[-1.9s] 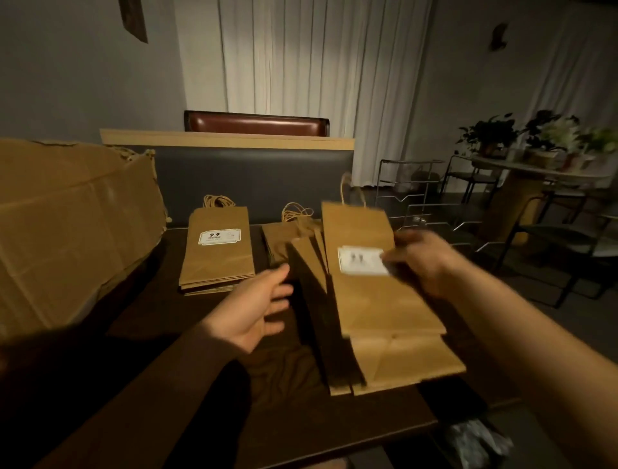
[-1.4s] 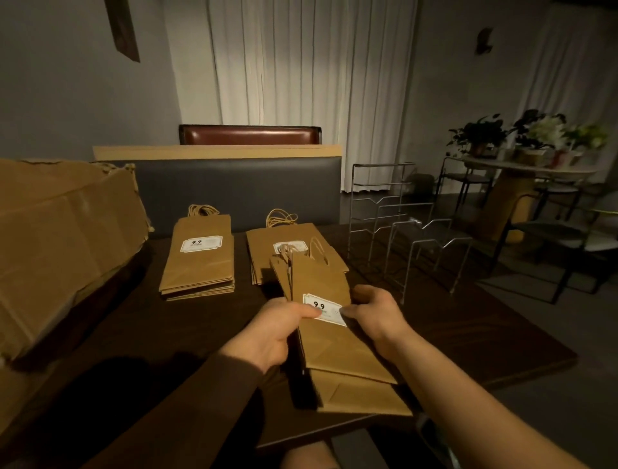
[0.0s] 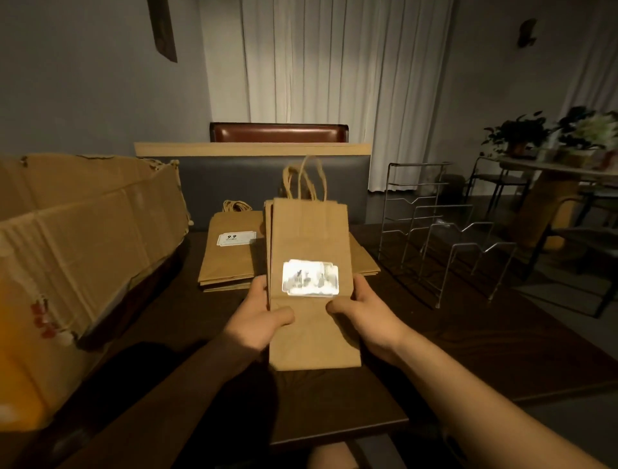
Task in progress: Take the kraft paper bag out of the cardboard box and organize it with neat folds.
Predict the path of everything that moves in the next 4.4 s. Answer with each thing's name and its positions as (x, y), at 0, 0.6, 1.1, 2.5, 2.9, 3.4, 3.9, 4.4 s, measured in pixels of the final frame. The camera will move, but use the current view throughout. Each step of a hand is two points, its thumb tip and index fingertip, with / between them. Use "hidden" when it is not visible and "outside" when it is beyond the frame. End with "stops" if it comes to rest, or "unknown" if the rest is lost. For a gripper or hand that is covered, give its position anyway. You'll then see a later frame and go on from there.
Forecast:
stack of narrow kraft paper bags: (312, 285) (314, 348) (315, 362) stops
bunch of narrow kraft paper bags: hidden hidden hidden hidden (24, 281) outside outside (218, 174)
left hand: (291, 319)/(283, 278) (292, 352)/(292, 317) (29, 169)/(32, 151) unknown
right hand: (326, 310)/(330, 282) (323, 351)/(336, 304) (76, 123)/(71, 128) unknown

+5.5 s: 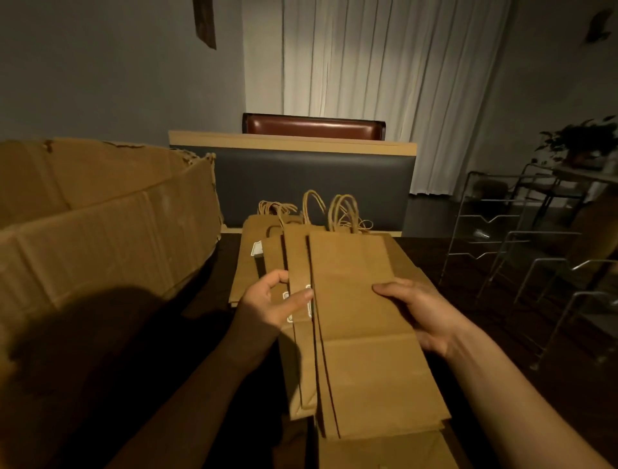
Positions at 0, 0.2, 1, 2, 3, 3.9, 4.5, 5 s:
stack of narrow kraft paper bags: (384, 451) (384, 451) (384, 451) (384, 451) (362, 429) (371, 329) (346, 400) (344, 414)
bunch of narrow kraft paper bags: (352, 324) (353, 310) (328, 323) (363, 282) (364, 407) hidden hidden hidden
left hand: (310, 291)/(307, 287) (282, 283)/(300, 271) (290, 279)/(299, 272) (359, 321)/(341, 283) (349, 390)/(353, 392) (377, 402)/(359, 341) (309, 358)/(290, 311) (271, 312)/(236, 276)
right hand: (375, 288)/(363, 285) (395, 271)/(385, 270) (364, 181)/(366, 190) (381, 309)/(384, 279) (391, 413)/(395, 367) (413, 346)/(417, 310) (437, 355)/(492, 288) (290, 247)/(285, 263)

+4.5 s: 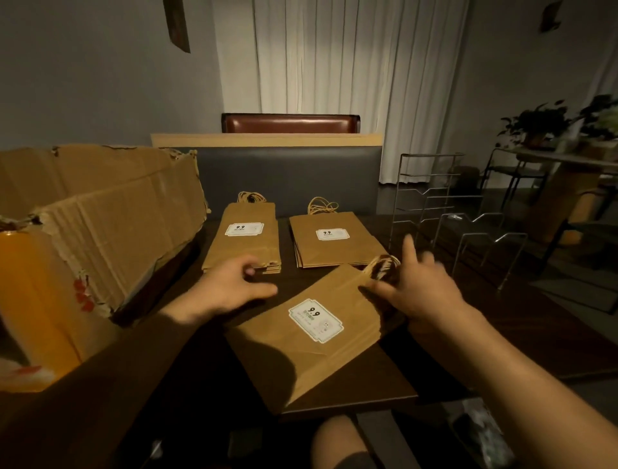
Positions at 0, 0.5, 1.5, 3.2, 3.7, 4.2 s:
stack of narrow kraft paper bags: (311, 331) (306, 302) stops
bunch of narrow kraft paper bags: hidden hidden (65, 241) (86, 257) (88, 250) (60, 222)
left hand: (276, 292)/(262, 264) (251, 272)/(221, 249) (14, 181)/(22, 161) unknown
right hand: (366, 281)/(406, 234) (262, 221)/(260, 235) (53, 150)/(48, 152) (139, 226)/(137, 233) (136, 220)/(127, 229) (113, 201)/(107, 198)

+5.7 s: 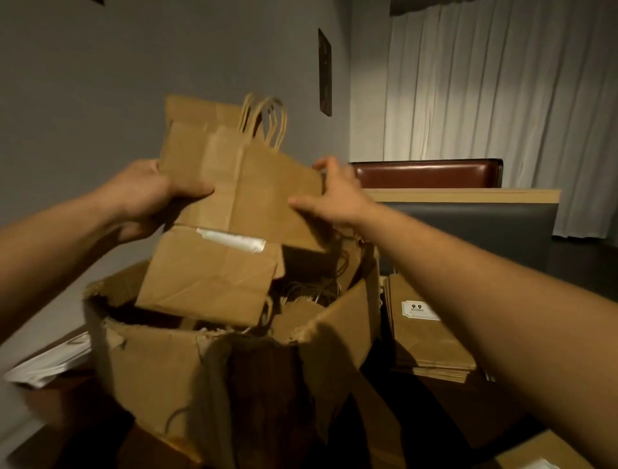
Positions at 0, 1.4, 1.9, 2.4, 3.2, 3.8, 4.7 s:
stack of narrow kraft paper bags: (541, 455) (541, 455) (541, 455) (541, 455) (541, 455) (541, 455) outside
bunch of narrow kraft paper bags: (232, 208) (502, 346) (486, 350) (509, 352) (542, 385) (597, 398) outside
left hand: (214, 189)/(215, 175) (484, 363)/(464, 329) unknown
right hand: (286, 201)/(310, 166) (600, 182)/(596, 183) (501, 338)/(557, 279) (592, 352)/(567, 337) outside/(610, 362) outside outside

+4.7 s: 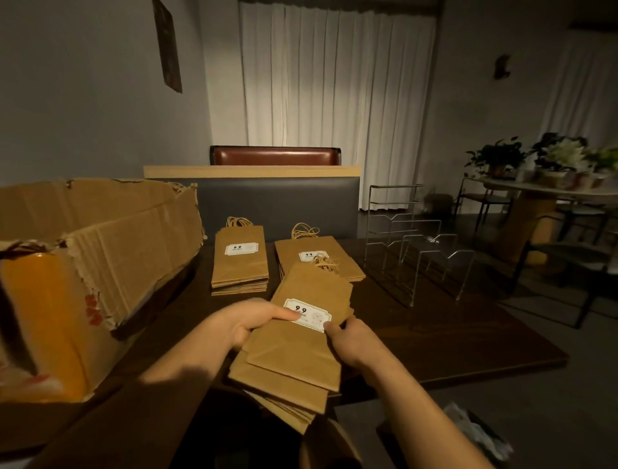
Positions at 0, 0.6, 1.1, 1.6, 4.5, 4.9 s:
stack of narrow kraft paper bags: (295, 372) (317, 287) (313, 278) (300, 337) hidden hidden
bunch of mixed kraft paper bags: hidden hidden hidden hidden (60, 277) (47, 266)
left hand: (302, 324)/(300, 324) (315, 291)/(299, 276) (311, 306)/(302, 281) (277, 334)/(281, 313) (54, 257)/(51, 252) (52, 254)/(46, 253)
right hand: (325, 320)/(333, 329) (320, 297)/(331, 275) (325, 276)/(335, 266) (358, 319)/(382, 299) (130, 235)/(128, 236) (130, 227)/(129, 230)

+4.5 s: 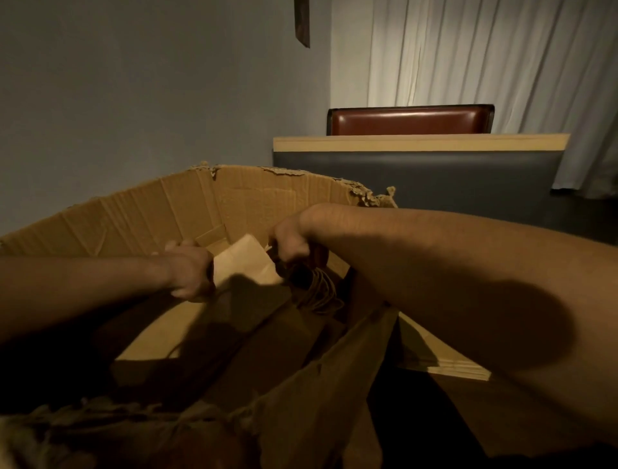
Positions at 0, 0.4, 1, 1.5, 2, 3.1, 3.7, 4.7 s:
bunch of mixed kraft paper bags: (212, 314) (200, 302) (17, 8) (374, 134) outside (425, 308) (433, 290) (558, 345)
wide kraft paper bag: hidden hidden (180, 89) outside outside (608, 312) outside hidden
wide kraft paper bag: hidden hidden hidden hidden hidden (540, 364) (527, 322) outside
left hand: (207, 288)/(203, 275) (204, 283)/(198, 278) outside (313, 103)/(308, 74) outside (444, 313)/(449, 303) (459, 283)/(453, 275) (493, 292)/(495, 291)
right hand: (290, 259)/(284, 255) (293, 251)/(287, 251) (234, 172)/(254, 192) (526, 114)/(477, 122) outside outside (570, 300)/(562, 303) outside

